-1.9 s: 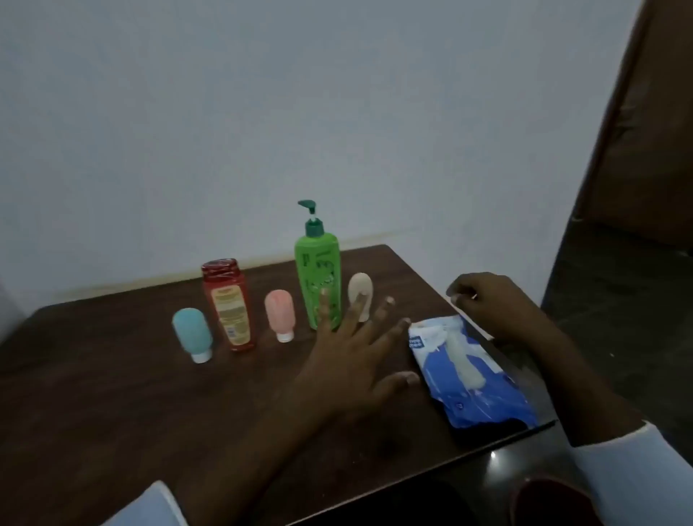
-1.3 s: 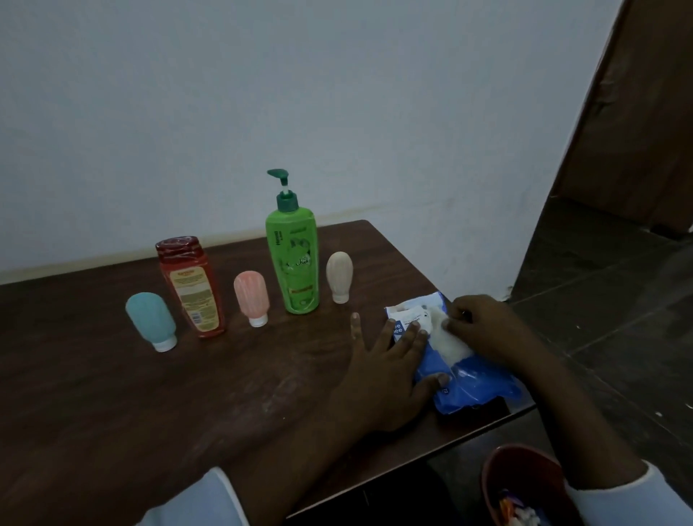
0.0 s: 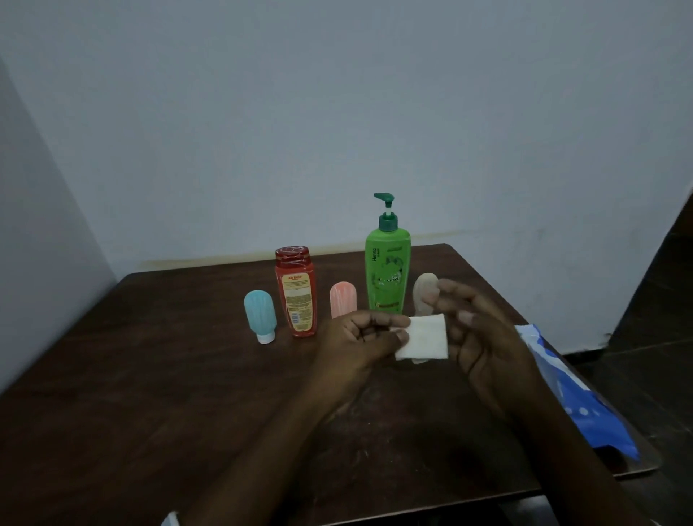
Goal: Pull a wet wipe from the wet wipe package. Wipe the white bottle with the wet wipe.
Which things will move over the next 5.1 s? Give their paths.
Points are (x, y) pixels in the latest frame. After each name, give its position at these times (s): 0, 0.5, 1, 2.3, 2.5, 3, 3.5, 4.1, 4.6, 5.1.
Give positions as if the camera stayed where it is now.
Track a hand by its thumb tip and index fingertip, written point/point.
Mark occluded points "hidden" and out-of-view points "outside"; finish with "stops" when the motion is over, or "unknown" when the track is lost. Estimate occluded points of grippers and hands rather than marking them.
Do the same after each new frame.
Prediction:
white wet wipe: (422, 337) (476, 337) (493, 361) (342, 386) (351, 364) (340, 376) (343, 360) (374, 370) (355, 367) (350, 366)
small white squeeze bottle: (426, 293) (426, 293) (431, 297) (333, 374) (346, 380) (343, 384) (351, 382) stops
left hand: (400, 338)/(405, 329) (422, 331)/(417, 331) (436, 322)/(420, 327) (317, 373)/(330, 352) (319, 372)/(331, 353) (321, 375)/(333, 354) (323, 375)/(334, 351) (325, 375)/(336, 351) (325, 372)/(337, 352) (325, 368)/(337, 351)
right hand: (450, 315)/(433, 300) (489, 334)/(482, 320) (505, 362)/(501, 345) (352, 396)/(342, 390) (361, 371)/(349, 364) (355, 384)/(340, 379) (359, 364)/(342, 361) (379, 359)/(376, 360) (371, 374)/(358, 370) (373, 374)/(353, 369)

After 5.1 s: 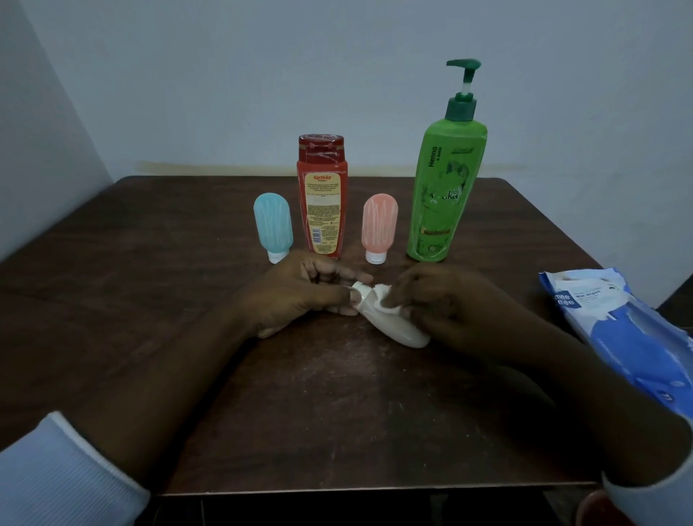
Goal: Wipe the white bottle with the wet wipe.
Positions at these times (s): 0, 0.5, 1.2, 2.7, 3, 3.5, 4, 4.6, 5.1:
white wet wipe: (386, 300) (363, 292) (398, 335) (441, 236) (412, 231) (419, 231) (418, 240) (374, 282) (380, 311)
small white squeeze bottle: (393, 319) (386, 320) (384, 316) (389, 252) (389, 251) (383, 229) (392, 236) (365, 318) (369, 315)
left hand: (351, 299)/(367, 281) (351, 296)/(369, 281) (351, 299)/(368, 282) (348, 283)/(349, 239) (386, 311)/(377, 261) (379, 289)/(378, 238) (374, 270)/(384, 239) (352, 263)/(349, 284) (338, 283)/(357, 275)
right hand: (415, 313)/(389, 304) (390, 315)/(366, 311) (409, 334)/(397, 341) (420, 268)/(431, 223) (426, 266)/(416, 226) (434, 259)/(419, 232) (440, 257)/(424, 246) (404, 295)/(388, 275) (404, 326)/(376, 315)

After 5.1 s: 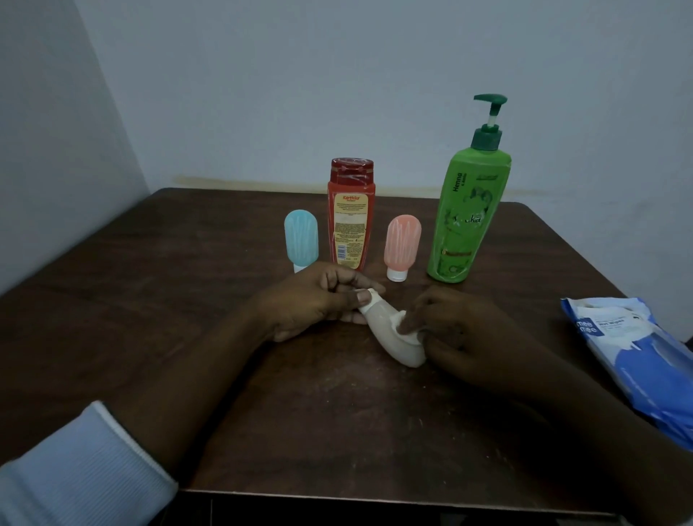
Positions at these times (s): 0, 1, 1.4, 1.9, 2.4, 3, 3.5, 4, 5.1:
white wet wipe: (404, 328) (383, 316) (386, 316) (374, 336) (405, 317) (409, 334) (387, 322) (387, 332) (461, 275)
small white squeeze bottle: (392, 331) (401, 344) (404, 346) (404, 357) (408, 346) (397, 335) (412, 351) (408, 351) (405, 269)
left hand: (364, 298)/(381, 292) (369, 307)/(384, 299) (373, 307)/(386, 300) (375, 305)/(389, 300) (376, 309)/(392, 298) (367, 302)/(383, 293) (380, 305)/(395, 296) (379, 303)/(394, 295) (362, 256)/(368, 242)
right hand: (427, 343)/(401, 331) (409, 330)/(391, 317) (407, 329)/(394, 322) (397, 350)/(384, 341) (424, 331)/(404, 322) (431, 355)/(413, 349) (419, 336)/(396, 329) (420, 348)/(397, 346) (443, 294)/(454, 265)

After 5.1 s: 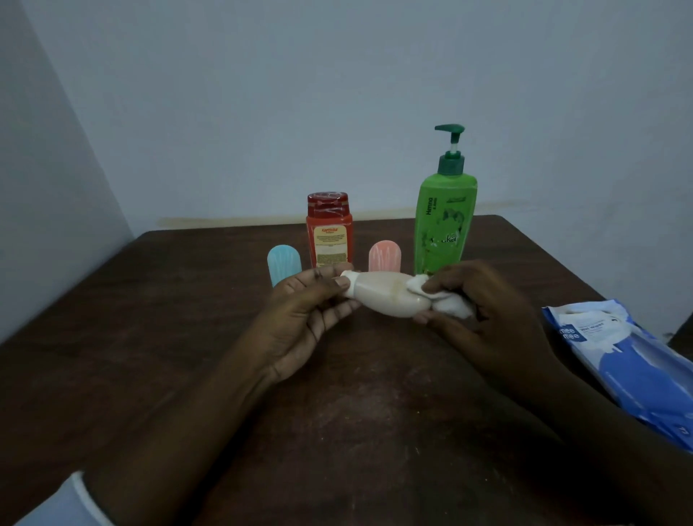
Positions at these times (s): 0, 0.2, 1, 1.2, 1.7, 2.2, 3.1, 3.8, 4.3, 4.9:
white wet wipe: (439, 296) (453, 270) (408, 296) (397, 305) (390, 315) (393, 314) (392, 317) (410, 299) (395, 312) (393, 316)
small white squeeze bottle: (387, 294) (405, 288) (366, 283) (366, 284) (361, 291) (368, 291) (363, 291) (368, 297) stops
left hand: (343, 285)/(348, 271) (369, 321)/(375, 288) (374, 306)/(366, 265) (374, 309)/(366, 265) (376, 315)/(378, 280) (371, 320)/(374, 277) (369, 312)/(373, 277) (368, 303)/(372, 274) (368, 301)/(378, 286) (368, 301)/(381, 286)
right hand: (424, 316)/(431, 287) (453, 289)/(450, 265) (432, 315)/(416, 304) (421, 319)/(402, 304) (411, 338)/(390, 323) (424, 323)/(405, 309) (413, 334)/(396, 318) (436, 313)/(413, 286) (417, 324)/(404, 304) (411, 336)/(402, 312)

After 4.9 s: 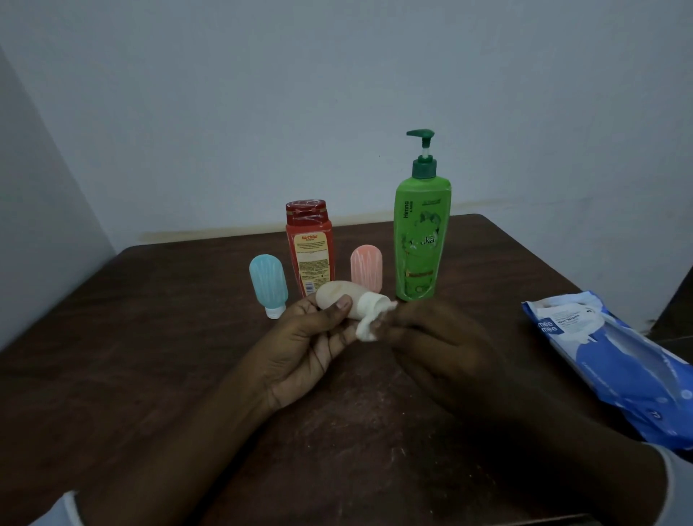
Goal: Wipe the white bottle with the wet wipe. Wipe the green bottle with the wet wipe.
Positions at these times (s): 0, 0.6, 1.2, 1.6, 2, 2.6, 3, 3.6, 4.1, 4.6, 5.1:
white wet wipe: (372, 321) (372, 325) (417, 287) (489, 339) (490, 341) (466, 350) (478, 330) (479, 329) (476, 326) (474, 329) (446, 311)
small white squeeze bottle: (350, 300) (345, 300) (344, 297) (433, 290) (453, 305) (463, 290) (469, 274) (468, 265) stops
green pump bottle: (421, 229) (421, 229) (421, 229) (421, 229) (421, 229) (421, 229) (421, 229) (421, 229) (421, 229) (421, 230) (367, 332)
left hand: (348, 307)/(362, 291) (343, 308)/(350, 286) (353, 319)/(336, 268) (436, 315)/(426, 267) (448, 337)/(435, 298) (458, 323)/(442, 310) (472, 301)/(456, 298) (473, 289)/(458, 287) (446, 253)/(437, 259) (440, 170)/(384, 104) (291, 312)/(216, 286)
right hand: (391, 339)/(381, 317) (390, 337)/(380, 317) (443, 296)/(434, 282) (490, 345)/(478, 330) (501, 345)/(489, 330) (483, 355)/(468, 344) (488, 330)/(480, 322) (487, 331)/(481, 316) (488, 331)/(481, 317) (488, 334)/(481, 328) (483, 328)/(459, 301)

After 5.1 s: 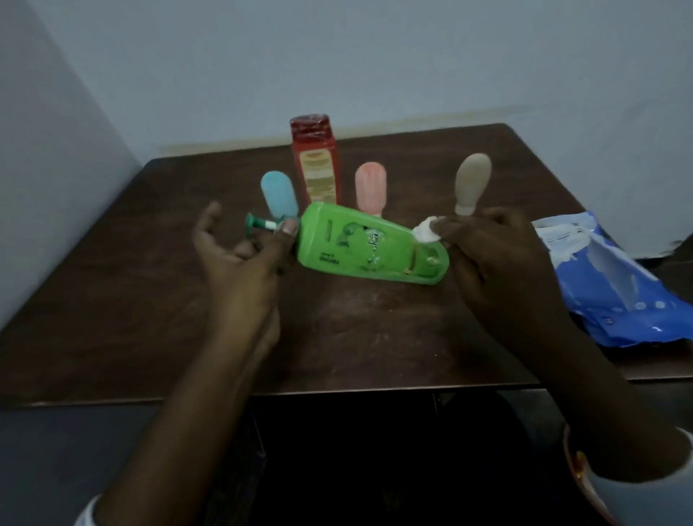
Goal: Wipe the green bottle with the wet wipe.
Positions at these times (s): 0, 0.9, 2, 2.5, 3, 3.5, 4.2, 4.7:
white wet wipe: (428, 230) (287, 270) (291, 268) (332, 260) (296, 320) (282, 294) (369, 290) (410, 280)
green pump bottle: (363, 246) (359, 292) (355, 288) (353, 290) (356, 288) (355, 287) (351, 286) (354, 291)
left hand: (291, 228)/(227, 204) (280, 312)/(272, 308) (277, 313)/(249, 289) (280, 313)/(259, 281) (278, 311)/(233, 267) (276, 310)/(226, 275) (280, 311)/(234, 273) (280, 314)/(246, 276)
right hand: (459, 245)/(440, 222) (315, 293)/(295, 270) (316, 299)/(307, 276) (359, 292)/(330, 260) (322, 349)/(305, 325) (305, 315)/(289, 302) (380, 307)/(374, 295) (419, 294)/(417, 287)

